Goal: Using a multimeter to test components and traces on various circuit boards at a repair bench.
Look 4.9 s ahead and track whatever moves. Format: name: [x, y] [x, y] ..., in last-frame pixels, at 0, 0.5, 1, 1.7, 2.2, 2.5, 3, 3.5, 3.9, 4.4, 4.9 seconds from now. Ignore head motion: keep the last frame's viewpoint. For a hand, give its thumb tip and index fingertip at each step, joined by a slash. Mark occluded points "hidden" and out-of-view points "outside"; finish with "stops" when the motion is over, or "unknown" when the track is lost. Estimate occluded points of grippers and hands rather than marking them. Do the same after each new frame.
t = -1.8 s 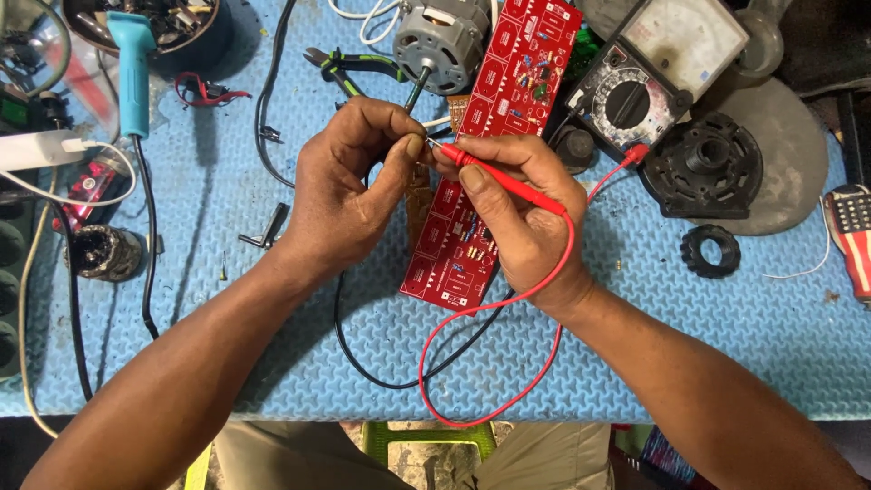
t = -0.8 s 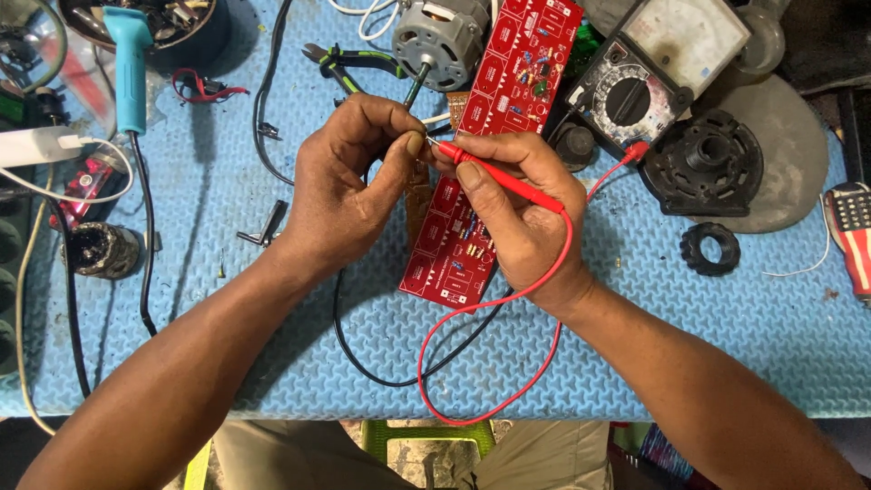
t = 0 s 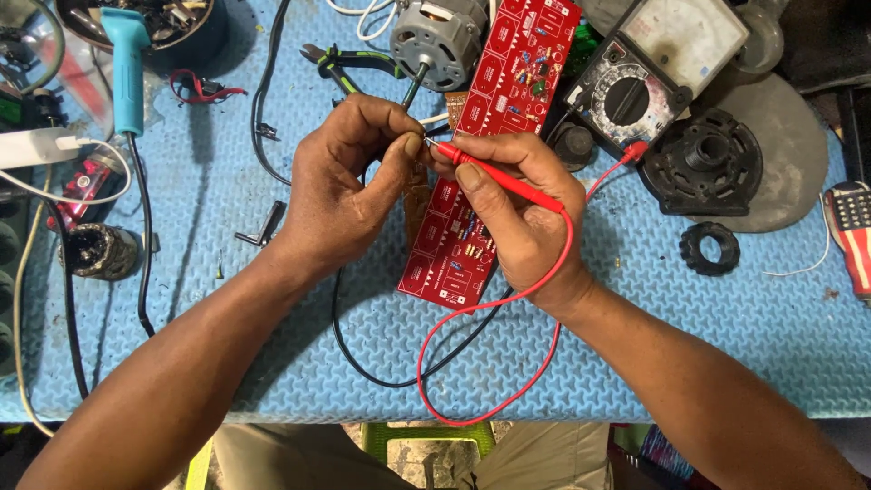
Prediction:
red multimeter probe: [498, 177] [498, 176] [501, 177] [514, 173] [511, 167] [510, 163] [524, 159] [526, 160] [528, 162] [525, 171] [520, 169]
tiny electronic component: [423, 139] [422, 137] [423, 139] [427, 141] [448, 162] [446, 162] [447, 155] [448, 157] [447, 156] [442, 159] [441, 161]
left hand: [416, 140]/[413, 140] [414, 139]/[411, 141] [416, 139]/[413, 141] [416, 140]/[413, 142] [440, 164]/[438, 161] [440, 163]/[441, 163] [436, 160]/[441, 149] [438, 161]/[438, 152] [436, 158]/[436, 154] [436, 159]/[431, 157] [431, 167]/[429, 166]
right hand: [468, 171]/[461, 147] [467, 171]/[460, 147] [472, 173]/[463, 145] [486, 162]/[474, 138] [460, 170]/[459, 148] [457, 178]/[458, 144] [461, 170]/[472, 136] [460, 168]/[477, 135] [458, 170]/[478, 137] [452, 173]/[473, 146] [448, 172]/[467, 146]

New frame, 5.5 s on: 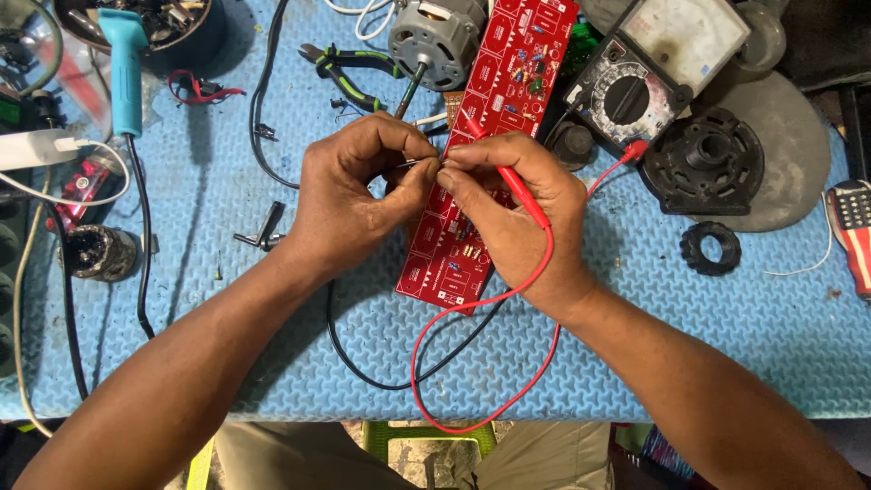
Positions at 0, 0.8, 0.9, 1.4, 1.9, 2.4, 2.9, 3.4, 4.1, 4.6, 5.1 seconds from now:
black multimeter probe: [385, 171] hidden hidden hidden hidden hidden [373, 166] [369, 167] stops
tiny electronic component: [441, 159] [445, 160] [445, 160] [440, 162] [426, 145] [426, 143] [426, 147] stops
left hand: [431, 165]/[429, 165] [434, 162]/[436, 162] [434, 162]/[436, 163] [430, 165]/[427, 172] [421, 148]/[412, 159] [422, 150]/[413, 158] [420, 155]/[418, 159] stops
right hand: [445, 176]/[455, 158] [447, 172]/[460, 150] [447, 171]/[460, 150] [462, 166]/[460, 144] [477, 174]/[457, 136] [470, 176]/[454, 140] [466, 176]/[452, 148] [465, 175]/[448, 150] [472, 171]/[457, 145] [468, 173]/[454, 148] [469, 172]/[452, 151]

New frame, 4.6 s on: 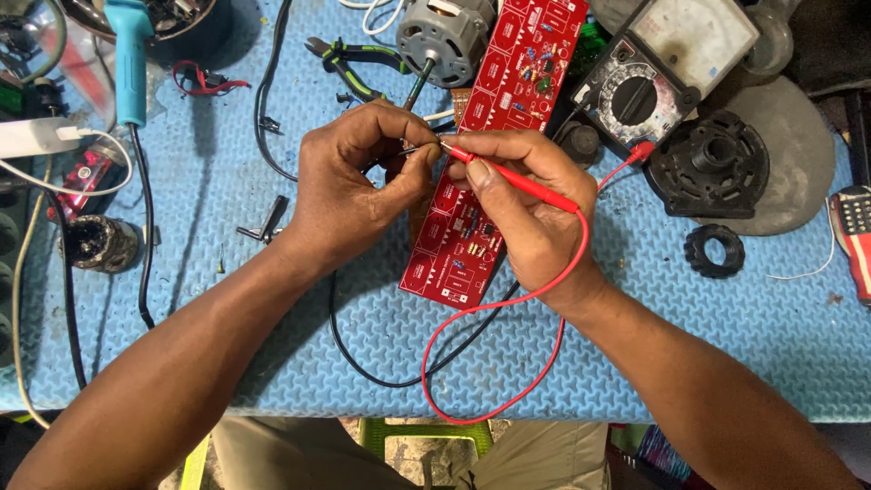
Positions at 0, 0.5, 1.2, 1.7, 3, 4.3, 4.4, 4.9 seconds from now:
red multimeter probe: [513, 178] [512, 178] [512, 179] [512, 179] [520, 179] [519, 178] [523, 176] [558, 139]
tiny electronic component: [438, 143] [439, 144] [439, 146] [439, 146] [440, 142] [441, 140] [440, 140] [429, 127]
left hand: [428, 148]/[428, 153] [429, 152]/[427, 155] [430, 153]/[427, 158] [430, 152]/[427, 157] [433, 146]/[433, 147] [433, 148]/[430, 148] [433, 149]/[430, 147] [422, 133]/[419, 131]
right hand: [477, 169]/[463, 143] [478, 168]/[461, 147] [476, 170]/[462, 146] [473, 170]/[462, 148] [485, 167]/[470, 145] [483, 169]/[465, 145] [485, 166]/[470, 140] [524, 112]/[514, 118]

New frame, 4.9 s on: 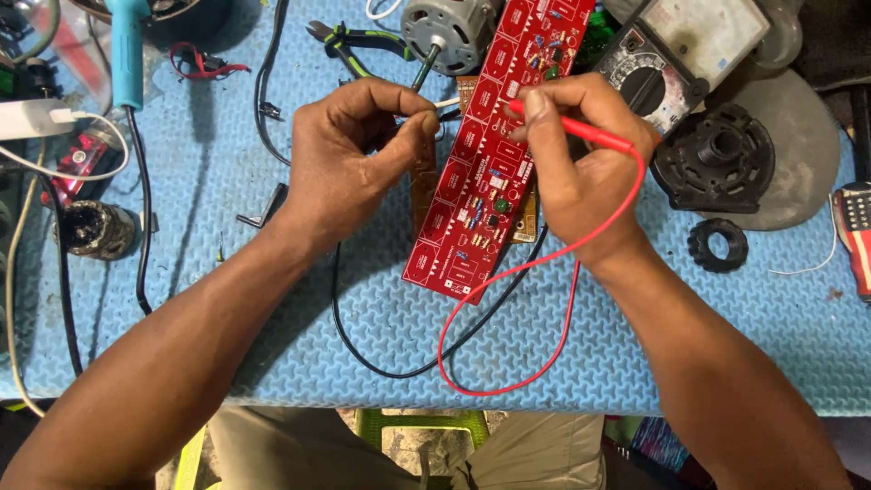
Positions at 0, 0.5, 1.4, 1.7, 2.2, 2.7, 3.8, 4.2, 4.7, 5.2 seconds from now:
red multimeter probe: [570, 127] [568, 123] [602, 100] [613, 102] [616, 81] [609, 95] hidden hidden [603, 73] [589, 89]
tiny electronic component: [437, 113] [413, 88] hidden hidden hidden hidden hidden hidden hidden hidden
left hand: [430, 119]/[427, 116] [408, 91]/[405, 95] [442, 130]/[433, 136] [440, 131]/[434, 135] [443, 140]/[437, 143] [438, 135]/[435, 138] [436, 117]/[434, 124] [425, 107]/[419, 114] [450, 120]/[440, 122] [438, 131]/[432, 134]
right hand: [537, 98]/[525, 104] [537, 95]/[527, 112] [622, 55]/[570, 51] [591, 45]/[555, 70] [580, 58]/[578, 57] [576, 61]/[570, 65] [685, 294]/[525, 250] [584, 320]/[502, 262] [576, 58]/[559, 49] [563, 76]/[556, 49]

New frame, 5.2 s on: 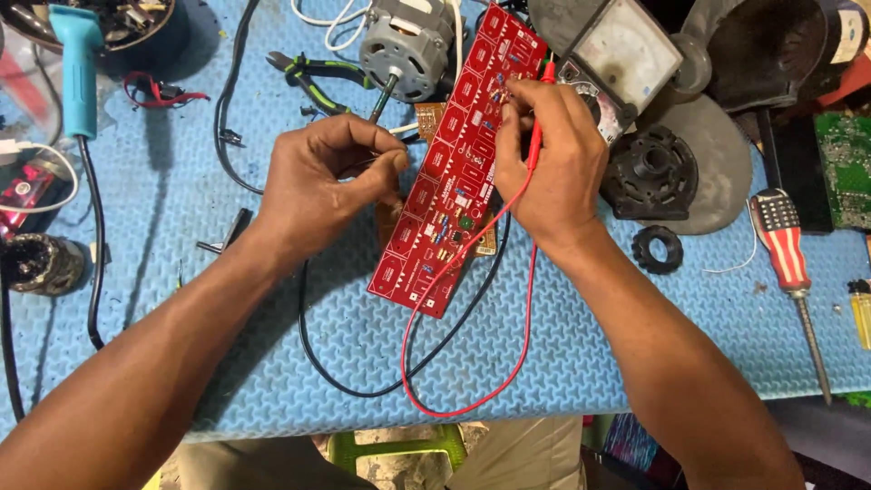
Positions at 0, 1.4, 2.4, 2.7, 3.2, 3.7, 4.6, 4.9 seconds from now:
red multimeter probe: [539, 120] [406, 312] stops
right hand: [515, 109]/[507, 85] [379, 300]/[365, 304] stops

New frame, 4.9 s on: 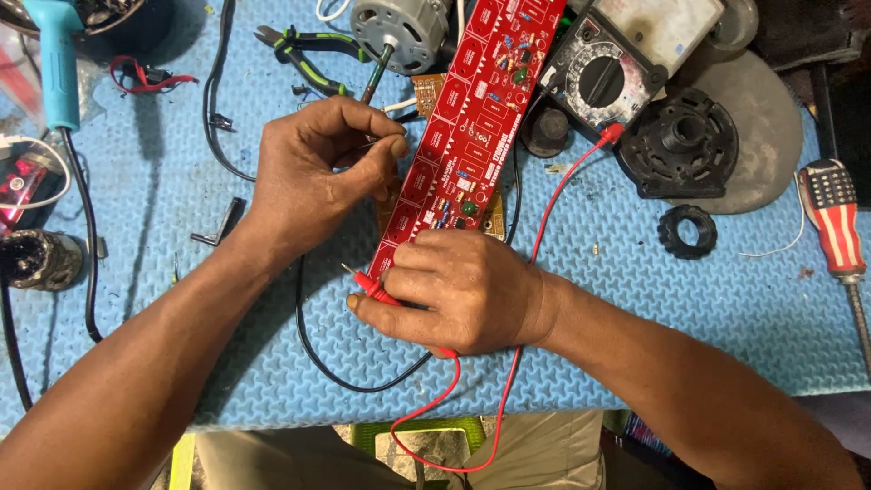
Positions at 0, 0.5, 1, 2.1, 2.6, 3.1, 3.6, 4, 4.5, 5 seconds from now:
red multimeter probe: [401, 308] [400, 309] [400, 309] [399, 310] [399, 309] [400, 310] [401, 310] [426, 265] [471, 195] [473, 190]
left hand: [401, 143]/[393, 144] [401, 143]/[393, 144] [402, 144]/[394, 145] [404, 145]/[396, 148] [404, 146]/[396, 147] [405, 145]/[397, 148] [404, 147]/[396, 149] [403, 148]/[397, 143] [408, 161]/[405, 157] [414, 163]/[410, 162]
right hand: [370, 299]/[359, 306] [367, 302]/[362, 308] [365, 301]/[360, 307] [368, 303]/[361, 310] [367, 304]/[359, 307] [368, 303]/[360, 307] [369, 302]/[360, 309] [394, 248]/[371, 236] [418, 180]/[416, 163] [419, 175]/[420, 162]

